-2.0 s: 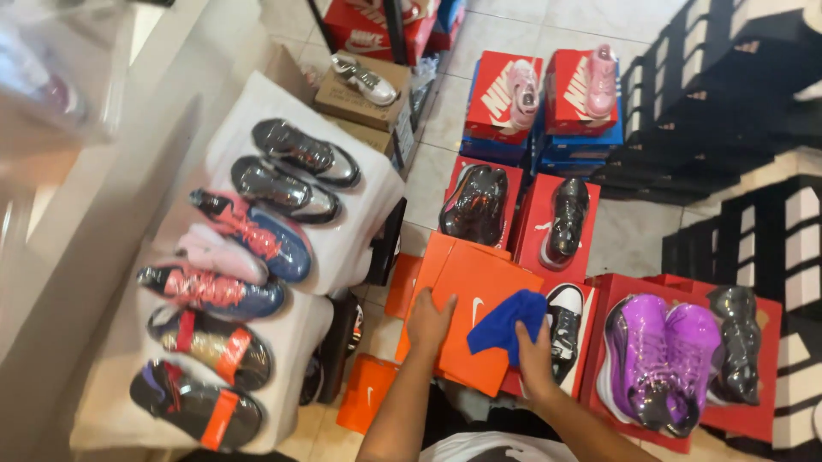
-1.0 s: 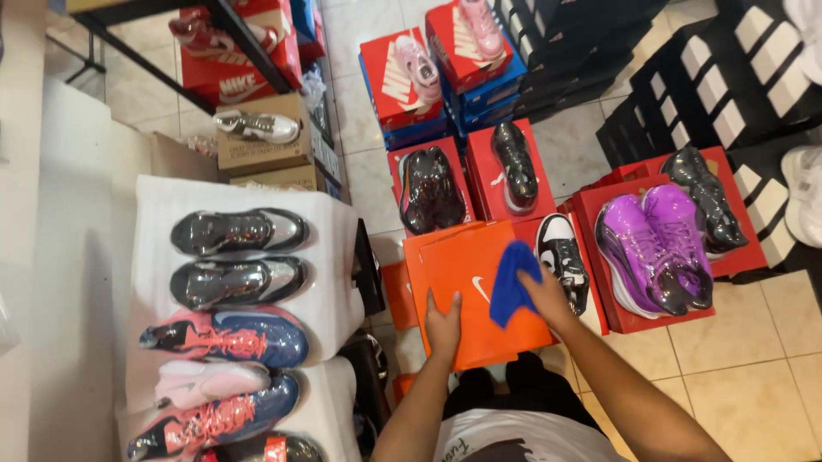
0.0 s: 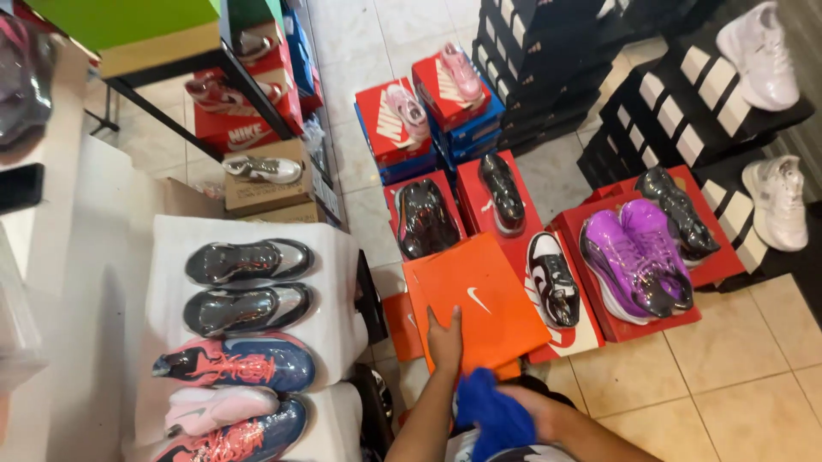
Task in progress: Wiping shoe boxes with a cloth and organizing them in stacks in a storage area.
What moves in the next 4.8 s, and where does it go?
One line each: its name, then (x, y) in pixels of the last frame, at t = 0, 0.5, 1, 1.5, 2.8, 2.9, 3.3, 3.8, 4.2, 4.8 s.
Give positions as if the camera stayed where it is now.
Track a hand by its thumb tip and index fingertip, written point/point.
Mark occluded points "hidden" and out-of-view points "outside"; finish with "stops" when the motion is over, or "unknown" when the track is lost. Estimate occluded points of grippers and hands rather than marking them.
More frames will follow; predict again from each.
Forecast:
blue cloth: (492, 411) (473, 340) (440, 340) (514, 312) (561, 293) (554, 263) (554, 323) (550, 324) (564, 334) (390, 401)
large bright orange Nike shoe box: (475, 303) (477, 319) (495, 317) (500, 320) (525, 315) (523, 313) (521, 316) (519, 312) (532, 310) (477, 322)
left hand: (458, 310)/(427, 309) (472, 354)/(464, 326) (420, 323)/(436, 318) (532, 319)/(516, 290) (575, 319)/(573, 293) (576, 288)/(571, 261) (568, 350)/(579, 329) (574, 343)/(577, 328) (594, 355)/(600, 340) (409, 389)/(398, 386)
right hand: (497, 391)/(486, 401) (494, 340)/(479, 335) (517, 333)/(539, 297) (560, 314)/(539, 303) (603, 306)/(579, 311) (601, 307)/(578, 311) (607, 298)/(585, 306) (608, 296)/(583, 302) (611, 289)/(596, 287) (461, 331)/(482, 288)

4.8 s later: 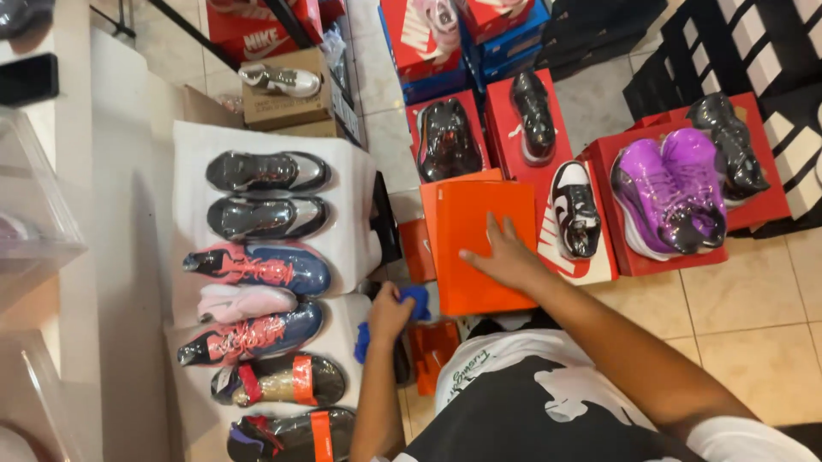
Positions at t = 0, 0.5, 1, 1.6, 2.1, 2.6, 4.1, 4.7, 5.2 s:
blue cloth: (396, 314) (480, 331) (493, 372) (511, 433) (478, 395) (466, 390) (480, 410) (538, 416) (525, 354)
large bright orange Nike shoe box: (485, 246) (478, 249) (485, 285) (447, 402) (439, 368) (434, 365) (439, 375) (485, 315) (468, 256)
left hand: (414, 305)/(404, 302) (454, 294)/(464, 301) (461, 349)/(470, 352) (478, 429)/(476, 447) (457, 397)/(460, 402) (447, 391)/(448, 393) (461, 401)/(466, 402) (521, 395)/(519, 383) (506, 338)/(507, 327)
right hand: (468, 253)/(495, 214) (501, 217)/(507, 186) (514, 250)/(502, 226) (468, 377)/(461, 352) (451, 343)/(444, 331) (440, 345)/(438, 330) (451, 356)/(444, 335) (514, 261)/(489, 234) (486, 253)/(460, 239)

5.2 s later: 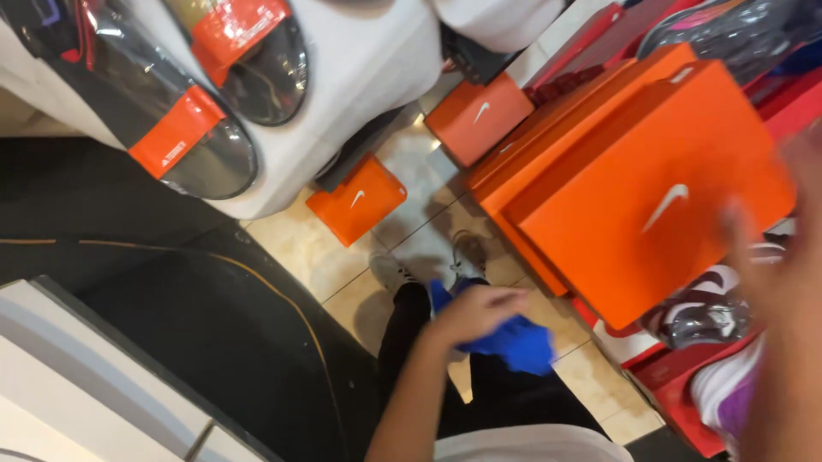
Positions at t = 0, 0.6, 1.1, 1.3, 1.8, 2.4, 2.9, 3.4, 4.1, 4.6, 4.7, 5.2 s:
blue cloth: (507, 336) (399, 223) (404, 192) (418, 179) (389, 180) (335, 213) (319, 245) (329, 253) (344, 232) (346, 199) (331, 214) (334, 209)
small pale orange Nike shoe box: (479, 115) (479, 115) (443, 132) (447, 124) (414, 136) (386, 181) (353, 210) (356, 210) (355, 215) (358, 213) (357, 209) (353, 216)
left hand: (516, 305)/(519, 291) (395, 203)/(397, 200) (412, 164)/(399, 169) (421, 152)/(413, 153) (392, 150)/(383, 152) (326, 212)/(338, 198) (316, 221)/(329, 232) (319, 228)/(330, 233) (308, 222)/(298, 222) (322, 231)/(321, 233) stops
right hand: (674, 226)/(709, 174) (421, 168)/(428, 152) (426, 160)/(427, 147) (441, 141)/(461, 126) (418, 121)/(442, 95) (407, 155)/(421, 138) (367, 182)/(377, 177) (362, 186)/(376, 170) (347, 239)/(333, 208) (334, 202)/(322, 189) (316, 214)/(310, 202) (308, 201)/(313, 193)

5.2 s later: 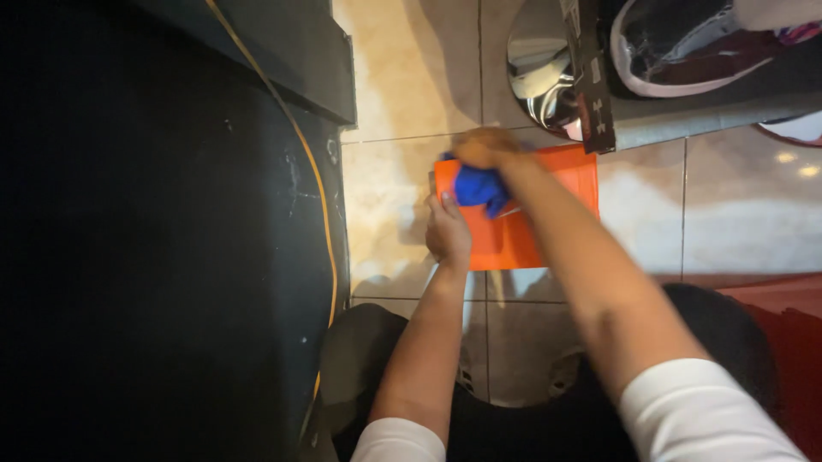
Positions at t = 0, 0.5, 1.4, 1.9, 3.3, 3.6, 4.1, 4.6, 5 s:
blue cloth: (479, 185) (482, 238) (518, 223) (587, 190) (528, 268) (623, 274) (558, 220) (468, 194) (434, 236)
small pale orange Nike shoe box: (516, 208) (520, 216) (523, 202) (528, 201) stops
left hand: (446, 196)/(441, 201) (442, 187)/(448, 184) (455, 191)/(450, 182) (457, 186)/(449, 181) (459, 183)/(450, 179) (458, 185)/(448, 181) (529, 237)/(532, 200) (447, 206)/(442, 175) (443, 198)/(428, 177)
right hand: (461, 149)/(468, 148) (483, 246)/(478, 209) (535, 243)/(503, 210) (579, 186)/(596, 170) (554, 260)/(540, 255) (612, 272)/(599, 247) (589, 175)/(613, 149) (578, 153)/(592, 169) (571, 156)/(583, 164)

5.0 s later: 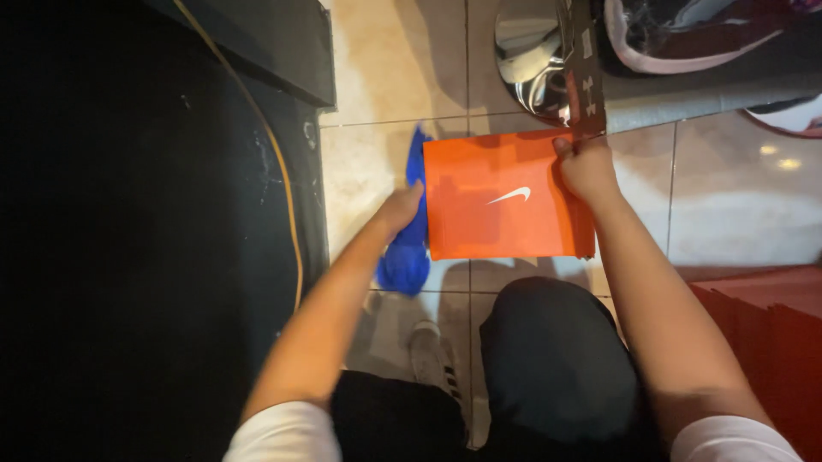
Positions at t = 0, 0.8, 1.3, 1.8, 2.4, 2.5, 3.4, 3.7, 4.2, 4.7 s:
blue cloth: (408, 231) (388, 220) (365, 261) (548, 304) (508, 271) (480, 298) (506, 294) (561, 316) (565, 276) (693, 281)
small pale orange Nike shoe box: (509, 196) (511, 205) (524, 236) (519, 245) (511, 242) (514, 243) (508, 249) (511, 245) (511, 248) (510, 214)
left hand: (418, 191)/(402, 169) (390, 194)/(399, 160) (361, 246)/(379, 240) (548, 318)/(551, 271) (452, 293)/(453, 262) (442, 294)/(448, 281) (434, 287)/(430, 289) (434, 290)/(429, 298) (440, 282)/(432, 293) (421, 201)/(426, 216)
right hand: (547, 148)/(561, 156) (580, 180)/(614, 125) (637, 325)/(634, 307) (565, 382)/(597, 257) (500, 317)/(483, 291) (508, 352)/(473, 325) (499, 322)/(482, 293) (579, 347)/(544, 322) (588, 313)/(550, 269) (681, 263)/(671, 231)

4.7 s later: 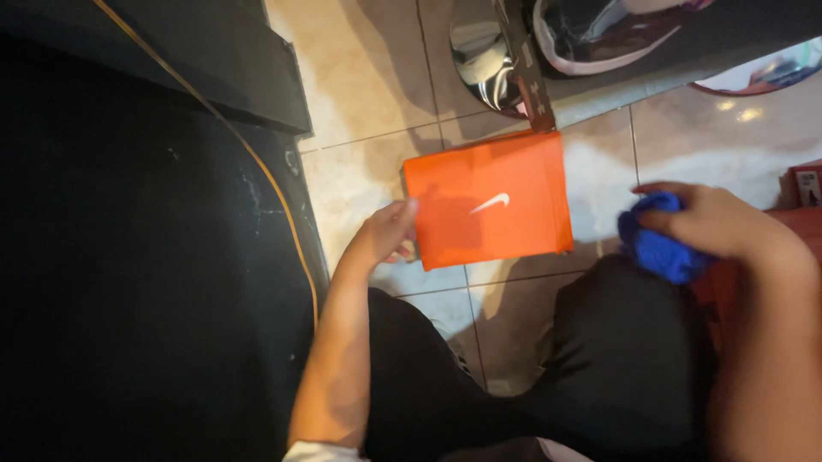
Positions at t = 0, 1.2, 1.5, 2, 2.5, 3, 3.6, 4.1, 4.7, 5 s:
blue cloth: (661, 237) (608, 244) (567, 258) (574, 264) (559, 265) (552, 348) hidden hidden (631, 293) (561, 216)
large bright orange Nike shoe box: hidden hidden hidden hidden hidden outside outside outside (449, 275) (448, 238)
small pale orange Nike shoe box: (489, 203) (475, 202) (476, 204) (482, 207) (479, 201) (462, 191) (462, 191) (462, 191) (462, 191) hidden
left hand: (407, 203)/(414, 217) (411, 187)/(408, 196) (414, 185)/(410, 195) (425, 181)/(421, 192) (416, 181)/(410, 191) (447, 261)/(435, 250) unknown
right hand: (648, 223)/(636, 196) (582, 221)/(605, 225) (561, 263)/(542, 227) (558, 265)/(540, 231) (543, 257)/(544, 216) (558, 323)/(560, 321) unknown

